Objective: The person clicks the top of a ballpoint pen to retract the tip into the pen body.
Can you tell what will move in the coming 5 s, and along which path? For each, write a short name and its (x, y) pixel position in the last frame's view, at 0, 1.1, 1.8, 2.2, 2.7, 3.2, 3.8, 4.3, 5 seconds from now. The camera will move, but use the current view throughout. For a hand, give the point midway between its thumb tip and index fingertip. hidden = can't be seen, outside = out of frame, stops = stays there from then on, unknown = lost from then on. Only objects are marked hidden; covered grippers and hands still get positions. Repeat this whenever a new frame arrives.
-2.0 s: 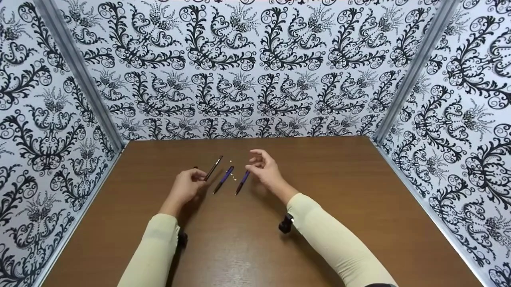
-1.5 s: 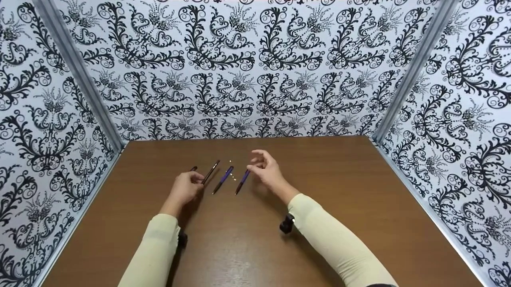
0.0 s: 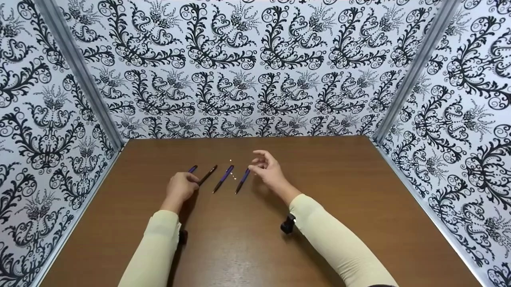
blue ballpoint pen: (224, 179) (224, 179) (224, 179) (224, 179) (224, 177) (225, 176) (225, 176) (225, 175) (230, 163)
left hand: (199, 186) (203, 181) (213, 180) (218, 179) (222, 181) (223, 183) (223, 185) (221, 182) (227, 174)
right hand: (252, 162) (248, 162) (238, 162) (237, 163) (235, 164) (234, 164) (235, 165) (237, 163) (239, 156)

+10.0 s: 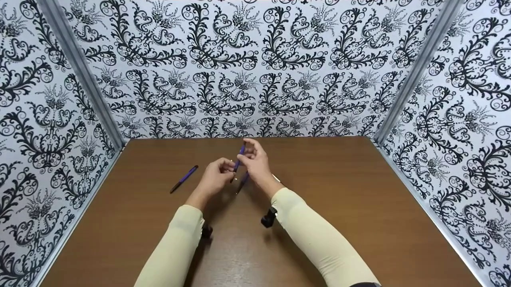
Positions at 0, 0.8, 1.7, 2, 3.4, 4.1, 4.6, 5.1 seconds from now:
blue ballpoint pen: (238, 161) (230, 162) (225, 172) (224, 174) (220, 180) (222, 182) (212, 193) (212, 193)
left hand: (236, 173) (230, 174) (220, 181) (219, 184) (216, 186) (217, 185) (217, 183) (228, 181)
right hand: (242, 150) (244, 153) (249, 161) (251, 164) (254, 165) (257, 165) (257, 166) (260, 162)

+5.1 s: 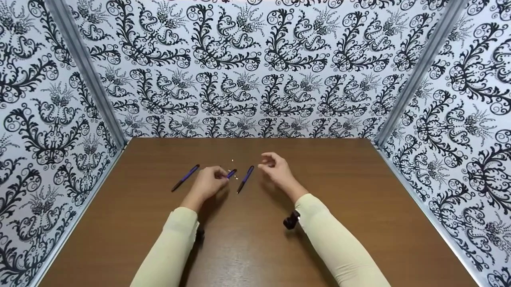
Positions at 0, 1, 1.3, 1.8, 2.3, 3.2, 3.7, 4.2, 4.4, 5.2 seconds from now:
blue ballpoint pen: (245, 179) (245, 179) (247, 176) (247, 175) (247, 176) (250, 165) (250, 162) stops
left hand: (229, 180) (246, 179) (246, 181) (246, 182) (245, 184) (247, 174) (249, 172) (251, 170) stops
right hand: (261, 163) (257, 163) (256, 164) (255, 165) (256, 166) (255, 155) (256, 152) stops

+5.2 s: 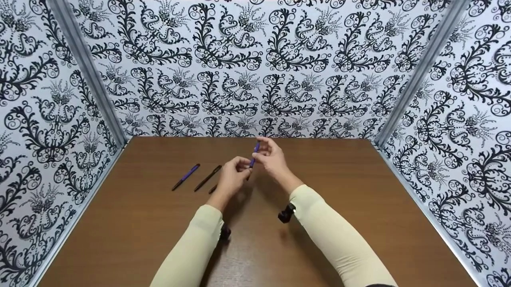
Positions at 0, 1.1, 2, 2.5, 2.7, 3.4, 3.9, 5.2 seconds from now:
blue ballpoint pen: (253, 159) (253, 159) (253, 159) (253, 159) (254, 159) (253, 160) (252, 162) (242, 179)
left hand: (253, 169) (254, 169) (254, 169) (253, 169) (254, 170) (252, 171) (251, 172) (238, 187)
right hand: (256, 149) (256, 147) (256, 148) (256, 147) (256, 147) (257, 148) (260, 151) (269, 160)

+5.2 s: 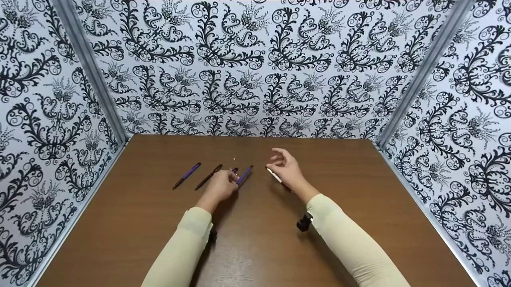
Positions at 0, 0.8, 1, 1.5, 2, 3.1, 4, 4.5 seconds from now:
left hand: (239, 186) (238, 188) (238, 189) (238, 189) (238, 189) (246, 173) stops
right hand: (271, 160) (273, 160) (273, 159) (273, 160) (273, 160) (280, 170) (281, 179) (280, 182)

